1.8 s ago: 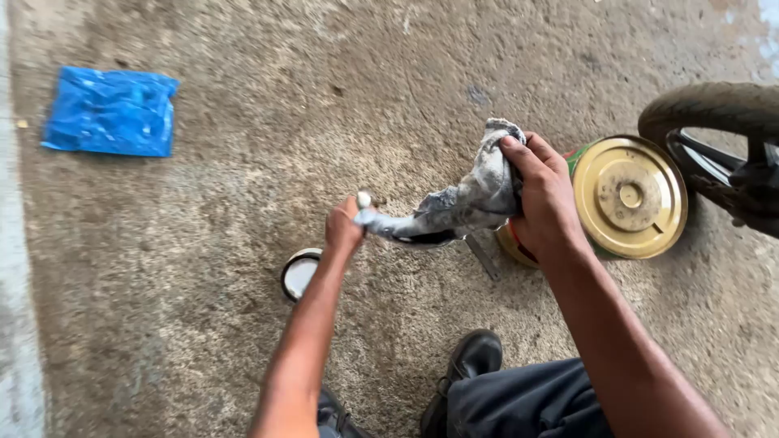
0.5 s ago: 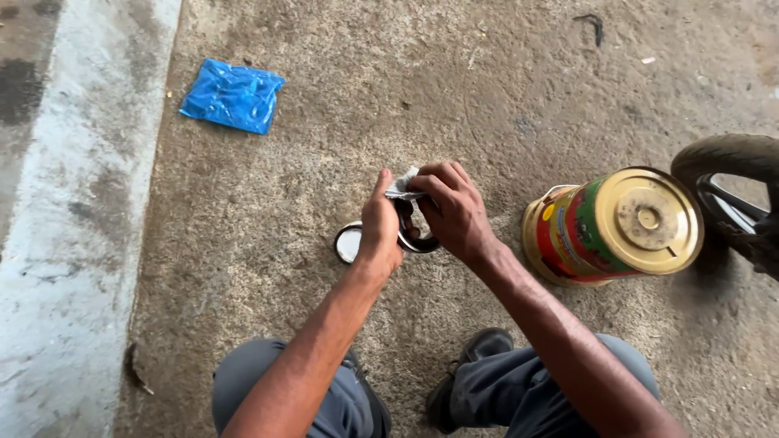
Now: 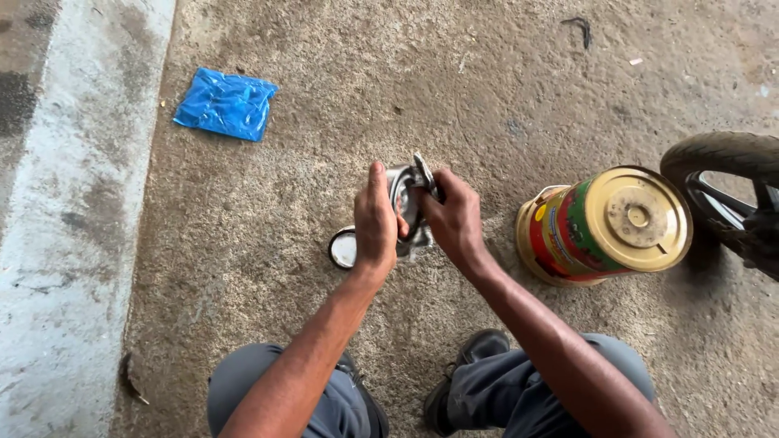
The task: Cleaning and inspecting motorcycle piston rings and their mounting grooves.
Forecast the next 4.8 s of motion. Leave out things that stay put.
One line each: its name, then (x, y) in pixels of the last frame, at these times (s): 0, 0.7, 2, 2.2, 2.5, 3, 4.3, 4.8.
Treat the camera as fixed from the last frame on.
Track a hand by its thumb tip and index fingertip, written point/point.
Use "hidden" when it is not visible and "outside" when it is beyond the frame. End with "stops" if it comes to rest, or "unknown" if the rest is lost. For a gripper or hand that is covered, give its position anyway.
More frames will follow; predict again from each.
metal bearing ring: (405, 207) (407, 199) (412, 217) (409, 219) (398, 192) (371, 182) (405, 191) (409, 201)
grey cloth rag: (421, 201) (427, 212) (426, 178) (410, 190) (396, 210) (386, 245) (423, 228) (442, 200)
left hand: (372, 169)/(406, 193) (382, 169)/(410, 197) (382, 175)/(413, 190) (382, 176)/(412, 190) (365, 169)/(396, 176) (326, 163)/(358, 177) (362, 160)/(390, 184) (374, 165)/(398, 193)
right hand: (424, 189)/(428, 192) (423, 191)/(423, 183) (423, 191)/(424, 181) (417, 199)/(414, 188) (398, 223)/(391, 212) (397, 220)/(389, 211) (440, 179)/(436, 172) (442, 185)/(445, 183)

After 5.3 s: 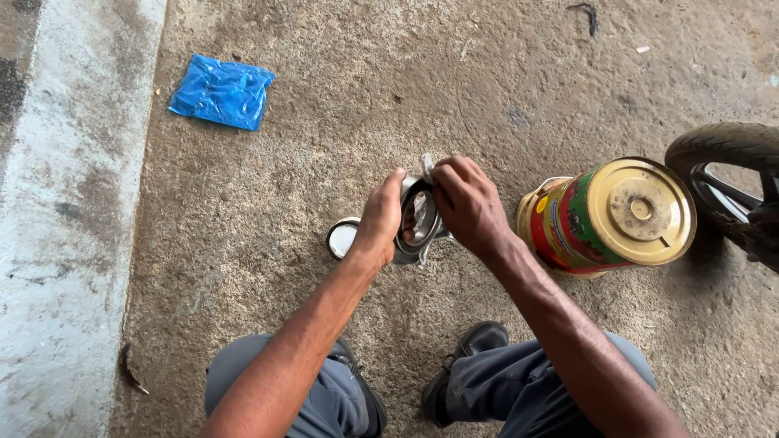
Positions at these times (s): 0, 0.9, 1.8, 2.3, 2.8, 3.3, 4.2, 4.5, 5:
metal bearing ring: (416, 217) (400, 168) (444, 166) (478, 203) (443, 192) (468, 189) (446, 186) (458, 197) (458, 180)
grey cloth rag: (428, 207) (439, 212) (512, 167) (631, 203) (608, 214) stops
flat metal blade: (500, 265) (500, 265) (500, 265) (500, 265) (500, 265) (500, 265) (457, 238) (533, 199) (563, 221)
left hand: (393, 173)/(414, 196) (347, 142)/(369, 174) (397, 147)/(418, 173) (431, 174)/(448, 201) (393, 184)/(420, 188) (414, 164)/(444, 180) (417, 163)/(438, 165) (415, 159)/(445, 178) (406, 145)/(442, 164)
right hand: (429, 185)/(433, 179) (456, 156)/(457, 153) (540, 136)/(545, 127) (737, 184)/(752, 164) (516, 197)/(512, 190) (480, 253)/(483, 251) (454, 226)/(460, 227) (512, 165)/(506, 166) (509, 184)/(518, 181)

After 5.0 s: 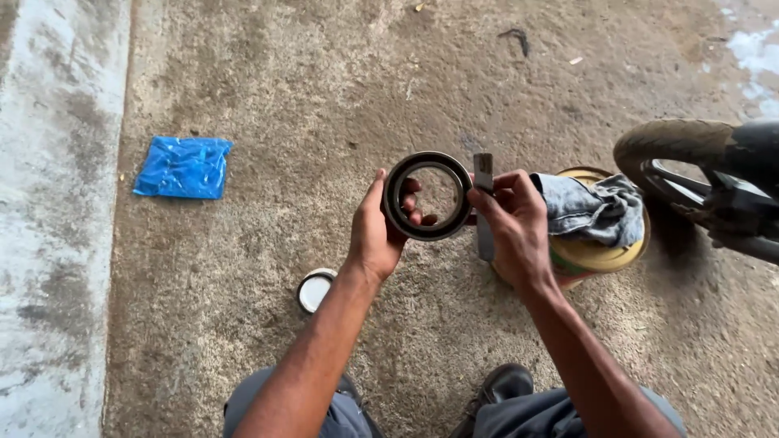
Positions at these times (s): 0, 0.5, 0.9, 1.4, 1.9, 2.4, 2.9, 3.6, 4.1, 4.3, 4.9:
metal bearing ring: (428, 196) (414, 202) (417, 203) (424, 207) (423, 214) (419, 220) (419, 217) (413, 222) (417, 229) (418, 228) (422, 202)
flat metal blade: (484, 207) (455, 151) (449, 157) (447, 164) (442, 176) (444, 183) (449, 184) (432, 189) (450, 189) (454, 189) (493, 191)
left hand: (375, 172)/(411, 184) (389, 165)/(404, 189) (387, 164)/(404, 190) (403, 173)/(417, 197) (405, 179)/(415, 204) (401, 176)/(411, 205) (399, 176)/(409, 204) (425, 204)/(415, 208) (415, 198)/(414, 214) (412, 195)/(414, 213) (390, 182)/(407, 195)
right hand: (475, 191)/(483, 188) (465, 190)/(458, 188) (460, 195)/(453, 186) (454, 203)/(451, 190) (454, 208)/(446, 203) (469, 206)/(455, 207) (460, 209)/(460, 214) (447, 218)/(449, 217) (455, 212)/(461, 226) (459, 210)/(461, 226) (456, 198)/(457, 202)

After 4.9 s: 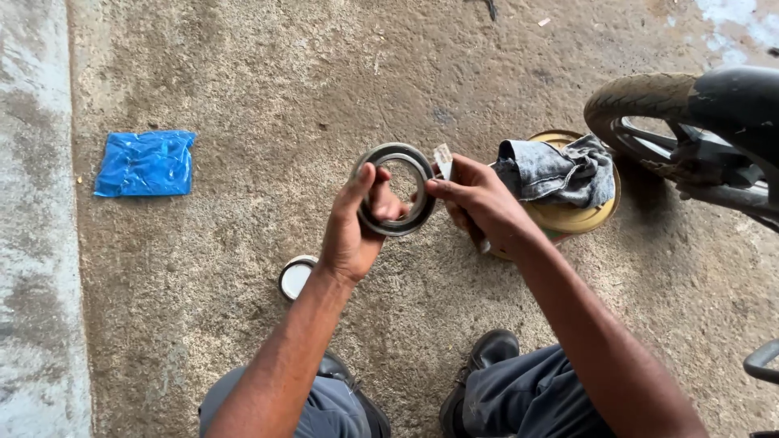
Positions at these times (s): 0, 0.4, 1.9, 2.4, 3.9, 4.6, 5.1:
metal bearing ring: (396, 190) (423, 237) (366, 188) (383, 192) (404, 205) (404, 219) (399, 189)
flat metal blade: (460, 198) (450, 184) (383, 212) (389, 213) (445, 262) (441, 247) (438, 236)
left hand: (358, 172)/(379, 184) (396, 181)/(438, 203) (350, 180)/(367, 193) (363, 177)/(381, 200) (361, 175)/(391, 198) (371, 175)/(400, 192) (371, 169)/(396, 201)
right hand: (432, 182)/(434, 185) (447, 208)/(443, 206) (398, 219)/(397, 216) (397, 217)/(398, 219) (393, 212)/(400, 235) (393, 221)/(404, 230) (414, 182)/(411, 206)

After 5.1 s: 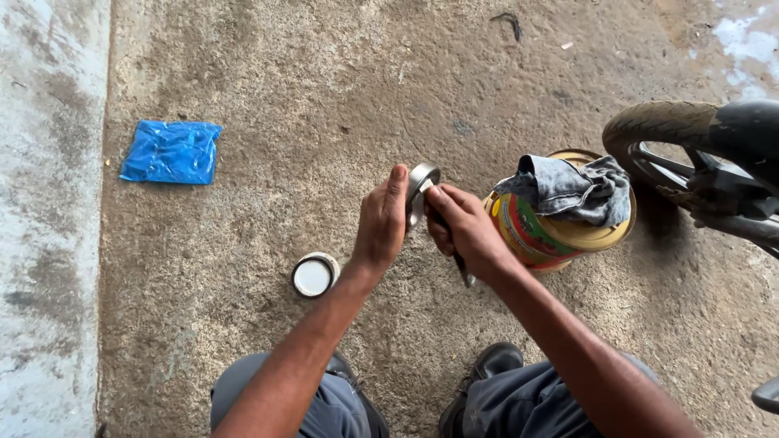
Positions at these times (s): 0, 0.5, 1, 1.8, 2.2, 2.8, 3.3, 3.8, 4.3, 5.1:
metal bearing ring: (420, 195) (420, 220) (408, 199) (399, 187) (413, 198) (415, 203) (420, 209) (423, 223) (420, 223) (418, 198)
flat metal blade: (453, 243) (451, 248) (449, 254) (449, 247) (450, 245) (448, 255) (419, 199) hidden hidden (450, 254)
left hand: (396, 173)/(415, 207) (397, 174)/(418, 209) (378, 168)/(396, 185) (378, 181)/(402, 194) (381, 177)/(406, 197) (381, 181)/(407, 183) (383, 183)/(397, 182) (394, 181)/(420, 206) (397, 181)/(419, 209) (396, 193)/(414, 212)
right hand: (434, 189)/(429, 212) (409, 213)/(411, 236) (427, 197)/(419, 214) (410, 215)/(419, 219) (416, 205)/(416, 226) (416, 204)/(417, 227) (416, 208)/(417, 222) (413, 218)/(421, 224) (413, 222)/(417, 237) (433, 189)/(428, 212)

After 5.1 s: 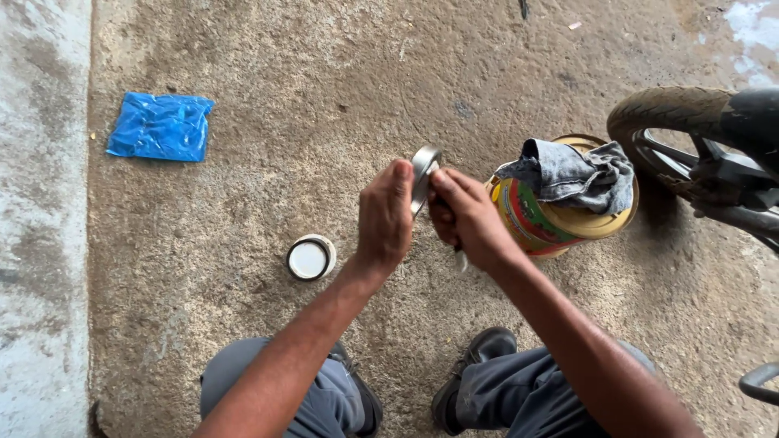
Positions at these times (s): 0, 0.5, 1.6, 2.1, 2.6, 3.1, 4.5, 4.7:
metal bearing ring: (424, 180) (423, 192) (425, 183) (420, 187) (420, 196) (419, 201) (426, 194) (425, 192)
flat metal blade: (455, 241) (452, 251) (430, 178) (413, 196) (418, 188) (415, 187) (433, 178) (450, 231)
left hand: (401, 175)/(418, 195) (393, 162)/(413, 197) (402, 159)/(422, 176) (378, 157)/(390, 156) (380, 164)/(407, 168) (375, 163)/(398, 166) (391, 168)/(419, 195) (388, 164)/(421, 185)
right hand: (440, 171)/(434, 196) (433, 180)/(429, 205) (439, 182)/(433, 204) (420, 190)/(415, 212) (421, 188)/(416, 212) (420, 189)/(418, 213) (438, 178)/(427, 202) (436, 180)/(430, 199)

